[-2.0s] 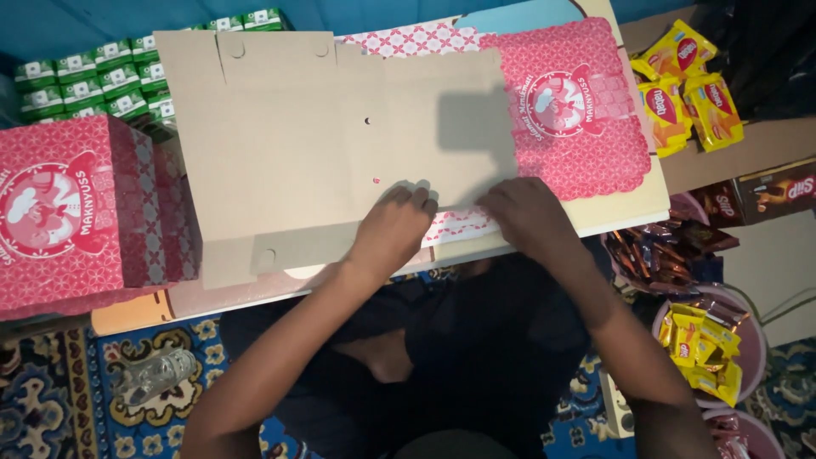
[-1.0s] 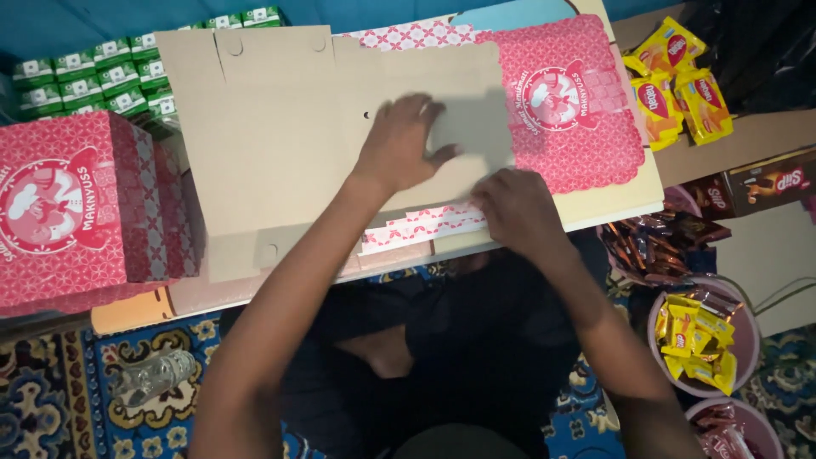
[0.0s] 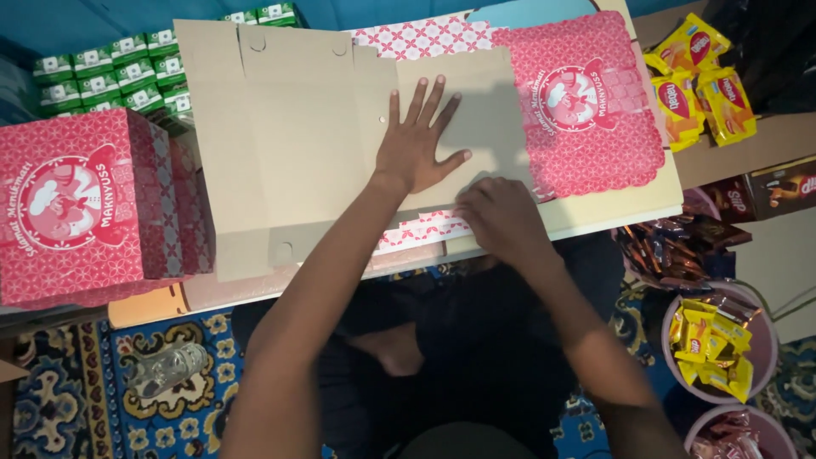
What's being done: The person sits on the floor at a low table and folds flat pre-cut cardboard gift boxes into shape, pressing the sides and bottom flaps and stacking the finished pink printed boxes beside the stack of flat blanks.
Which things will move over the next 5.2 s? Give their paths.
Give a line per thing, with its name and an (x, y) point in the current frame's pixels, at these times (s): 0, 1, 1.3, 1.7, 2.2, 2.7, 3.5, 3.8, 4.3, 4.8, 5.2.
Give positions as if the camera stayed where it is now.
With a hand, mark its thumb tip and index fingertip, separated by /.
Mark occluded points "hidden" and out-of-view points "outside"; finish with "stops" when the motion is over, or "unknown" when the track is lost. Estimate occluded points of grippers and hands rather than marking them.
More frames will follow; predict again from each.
right hand: (462, 211)/(462, 204) (441, 207)/(438, 205) (434, 204)/(429, 192) (483, 208)/(486, 204) (507, 194)/(504, 193) (509, 190)/(504, 189) (475, 208)/(473, 205) (465, 201)/(464, 196) (452, 203)/(445, 192) (445, 200)/(432, 188) (460, 203)/(463, 203)

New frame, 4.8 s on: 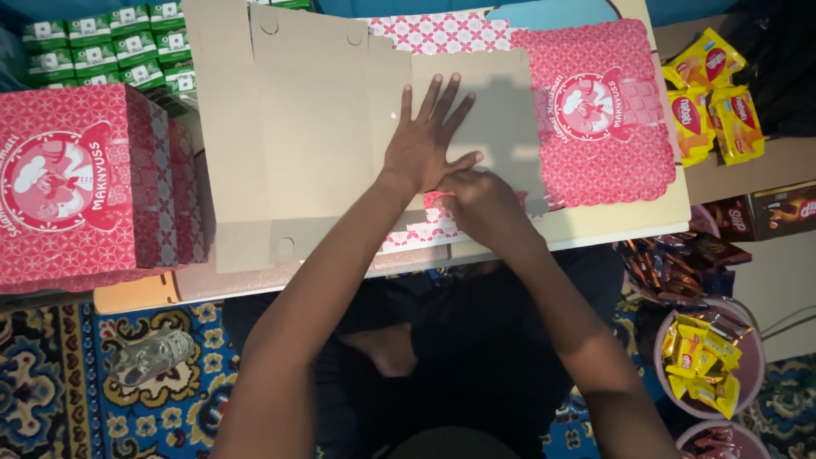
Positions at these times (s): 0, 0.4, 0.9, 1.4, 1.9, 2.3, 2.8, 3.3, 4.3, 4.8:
left hand: (480, 157)/(470, 97) (479, 156)/(470, 97) (480, 156)/(469, 97) (481, 156)/(469, 97) (480, 156)/(469, 97) (479, 156)/(469, 97) (478, 156)/(469, 97) (526, 209)/(524, 169) (525, 228)/(521, 204) (523, 231)/(519, 204)
right hand: (454, 201)/(443, 188) (470, 205)/(473, 205) (479, 203)/(480, 198) (495, 197)/(492, 194) (506, 196)/(504, 187) (508, 204)/(514, 193) (540, 200)/(538, 183) (566, 217)/(570, 202) (548, 199)/(544, 195) (544, 204)/(541, 202)

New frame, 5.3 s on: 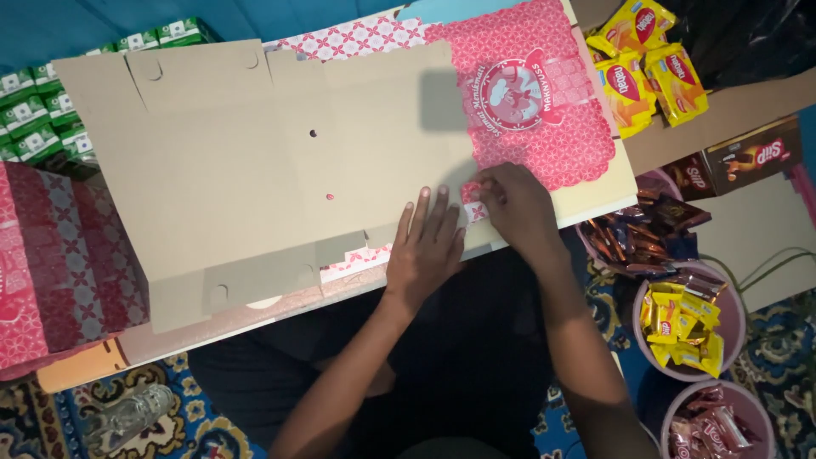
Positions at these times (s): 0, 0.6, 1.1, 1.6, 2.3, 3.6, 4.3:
right hand: (481, 198)/(479, 184) (476, 208)/(479, 200) (480, 211)/(484, 201) (479, 194)/(479, 189) (478, 195)/(483, 191) (475, 197)/(479, 190) (472, 193)/(477, 182)

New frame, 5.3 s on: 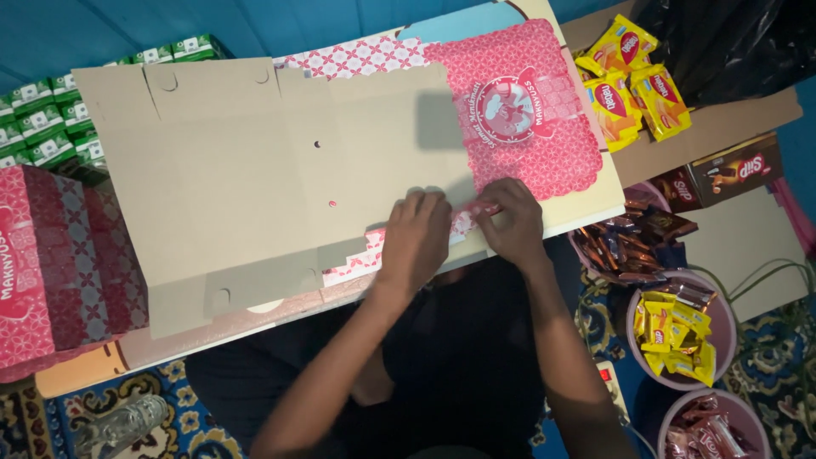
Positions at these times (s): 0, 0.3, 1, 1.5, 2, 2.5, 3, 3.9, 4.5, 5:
flat cardboard box blank, brown inside and pink printed outside: (288, 175) (291, 177) (291, 174) (291, 178) (296, 178) (299, 188) (299, 186) (277, 194) (275, 185) (278, 175)
left hand: (449, 215)/(447, 207) (461, 244)/(454, 221) (447, 235)/(451, 213) (454, 275)/(446, 228) (456, 278)/(443, 237) (449, 272)/(434, 227) (379, 323)/(342, 293) (300, 284)/(272, 248) (280, 336)/(211, 323) (270, 319)/(199, 301)
right hand: (473, 206)/(477, 205) (471, 204)/(480, 201) (476, 208)/(478, 207) (473, 214)/(480, 200) (459, 256)/(469, 211) (455, 253)/(470, 205) (394, 334)/(414, 273) (312, 301)/(324, 226) (316, 282)/(319, 223) (327, 278)/(329, 222)

